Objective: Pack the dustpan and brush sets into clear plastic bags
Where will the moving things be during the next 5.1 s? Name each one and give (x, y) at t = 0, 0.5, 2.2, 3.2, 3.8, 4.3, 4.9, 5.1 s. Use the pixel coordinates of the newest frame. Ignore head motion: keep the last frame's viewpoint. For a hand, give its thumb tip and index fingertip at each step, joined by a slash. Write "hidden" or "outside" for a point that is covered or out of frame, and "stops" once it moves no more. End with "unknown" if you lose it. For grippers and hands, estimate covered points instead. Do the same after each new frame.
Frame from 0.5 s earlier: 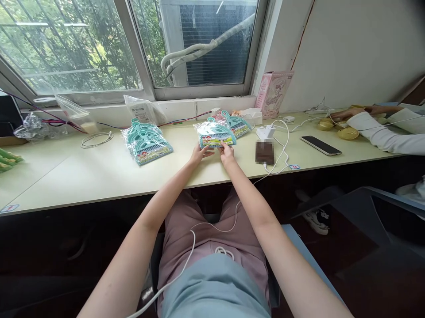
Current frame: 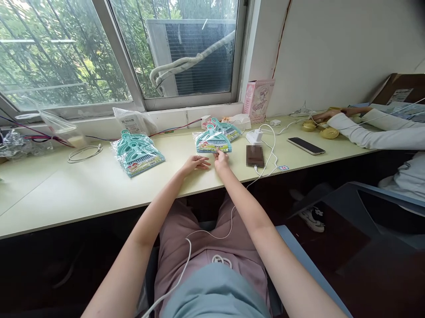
bagged teal dustpan and brush set: (213, 140) (201, 143) stops
left hand: (207, 158)/(209, 159) (194, 145)/(195, 144) (197, 149)/(192, 145) (197, 152)/(196, 151) stops
right hand: (217, 147)/(220, 145) (207, 149)/(211, 146) (207, 148)/(209, 145) (207, 148)/(210, 146) (208, 148)/(209, 145) (208, 150)/(209, 148) (213, 147)/(212, 147) (215, 146)/(212, 146)

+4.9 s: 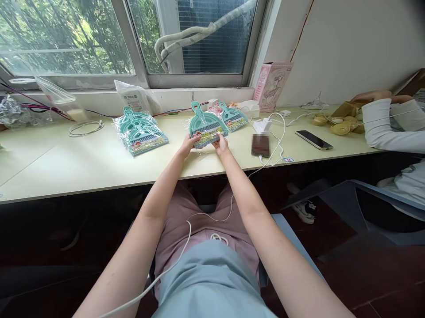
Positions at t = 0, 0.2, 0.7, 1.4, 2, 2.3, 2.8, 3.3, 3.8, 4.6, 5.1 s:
bagged teal dustpan and brush set: (207, 127) (207, 127) (207, 127) (205, 129) (205, 128) (209, 133) (211, 133) (211, 131) (211, 131) (211, 134) (213, 135)
left hand: (204, 136)/(202, 135) (204, 136)/(203, 135) (204, 136)/(204, 135) (202, 136)/(201, 135) (199, 137)/(199, 135) (202, 140)/(203, 139) (204, 142)/(205, 140) (203, 141)/(205, 142) (204, 140)/(206, 139) stops
right hand: (218, 134)/(217, 133) (220, 133)/(217, 132) (221, 131)/(216, 131) (220, 135)/(216, 133) (229, 141)/(218, 129) (227, 144)/(221, 142) (227, 138)/(223, 140) (226, 133)/(223, 136) (225, 130)/(226, 132) (222, 136)/(226, 134) (224, 138)/(229, 140)

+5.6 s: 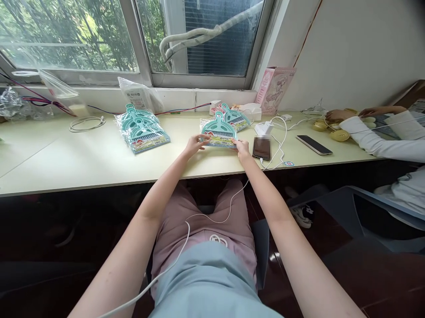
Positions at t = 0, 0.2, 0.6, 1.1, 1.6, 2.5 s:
left hand: (212, 142)/(211, 138) (210, 140)/(209, 140) (209, 137)/(205, 132) (207, 141)/(204, 136) (210, 139)/(204, 136) (204, 134)/(203, 133)
right hand: (230, 139)/(233, 141) (229, 139)/(232, 141) (227, 139)/(230, 140) (228, 133)/(228, 135) (221, 139)/(228, 135) (227, 133)/(226, 135)

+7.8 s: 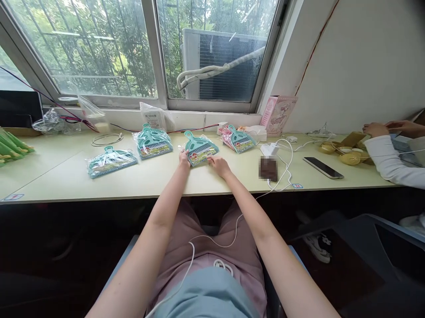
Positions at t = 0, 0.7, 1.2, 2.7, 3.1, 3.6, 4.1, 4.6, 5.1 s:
teal dustpan: (199, 147) (201, 140) (210, 142) (214, 151) (207, 158) (206, 158) (205, 156) (211, 158) (211, 159)
teal hand brush with blue bristles: (200, 148) (201, 141) (210, 143) (214, 151) (208, 158) (207, 158) (206, 156) (211, 159) (211, 160)
clear plastic bag: (199, 148) (201, 140) (210, 142) (213, 151) (206, 159) stops
colorful paper label card: (202, 155) (205, 146) (212, 150) (220, 154) (214, 158) (213, 159) (211, 157) (217, 159) (217, 161)
left hand: (189, 148)/(188, 144) (191, 143)/(189, 137) (199, 148)/(197, 139) (186, 142)/(191, 144) (199, 150)/(197, 153) (195, 150)/(194, 151) (192, 143)/(192, 147) (197, 146)/(195, 150) (199, 144)/(198, 148)
right hand: (209, 160)/(207, 161) (215, 154)/(218, 149) (216, 151)/(219, 157) (221, 155)/(225, 151) (218, 160)/(218, 154) (216, 160)/(217, 153) (214, 159)/(217, 147) (220, 159)/(218, 147) (219, 162)/(217, 149)

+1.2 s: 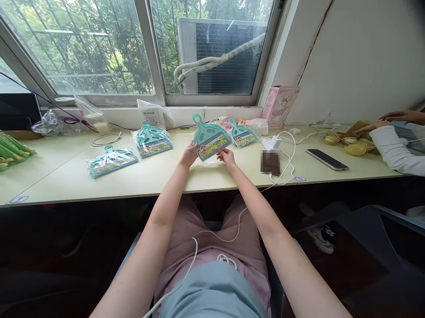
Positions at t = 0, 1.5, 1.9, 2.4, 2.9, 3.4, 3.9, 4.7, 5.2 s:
teal dustpan: (210, 138) (215, 147) (208, 154) (207, 154) (205, 152) (211, 154) (211, 155) (221, 137) (232, 140)
teal hand brush with blue bristles: (210, 139) (215, 147) (208, 154) (207, 154) (206, 152) (211, 155) (211, 156) (221, 137) (233, 140)
clear plastic bag: (210, 138) (213, 147) (206, 155) (204, 155) (203, 153) (205, 155) (203, 155) (202, 136) (180, 134)
colorful paper label card: (212, 146) (220, 150) (215, 155) (213, 155) (212, 153) (217, 155) (216, 156) (225, 140) (237, 143)
left hand: (199, 144)/(197, 135) (186, 138)/(190, 140) (199, 146)/(197, 149) (195, 146)/(194, 147) (191, 139)/(191, 143) (196, 142)/(195, 146) (198, 139)/(198, 144) (201, 142)/(205, 147) (170, 143)/(173, 144)
right hand: (216, 147)/(220, 152) (222, 150)/(225, 146) (218, 156)/(219, 149) (216, 155)/(217, 148) (215, 155)/(217, 143) (220, 155)/(218, 143) (219, 157)/(217, 145) (230, 142)/(235, 135) (240, 145)/(243, 138)

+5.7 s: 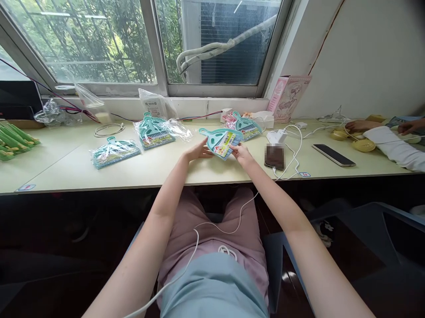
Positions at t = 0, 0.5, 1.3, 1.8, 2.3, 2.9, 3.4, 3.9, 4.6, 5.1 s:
teal dustpan: (220, 142) (207, 143) (208, 145) (213, 156) (207, 154) (209, 156) (209, 156) (205, 150) (207, 146) (209, 148)
teal hand brush with blue bristles: (220, 142) (206, 143) (207, 145) (205, 155) (225, 143) (246, 157) (246, 156) (252, 156) (207, 146) (209, 148)
colorful paper label card: (226, 144) (230, 154) (241, 138) (244, 149) stops
left hand: (210, 137)/(213, 145) (197, 136)/(197, 139) (196, 134)/(199, 138) (207, 140)/(206, 145) (203, 141)/(202, 145) (197, 138)/(198, 143) (202, 144)/(198, 145) (197, 142)/(194, 142) (204, 139)/(204, 137) (205, 138)/(205, 142)
right hand: (230, 147)/(232, 141) (236, 150)/(234, 147) (237, 138)/(235, 132) (208, 143)/(210, 146) (225, 126)/(223, 134) (247, 145)/(247, 146) (249, 152)/(249, 150) (247, 141)/(245, 139) (214, 136)/(214, 133) (211, 140)/(215, 142)

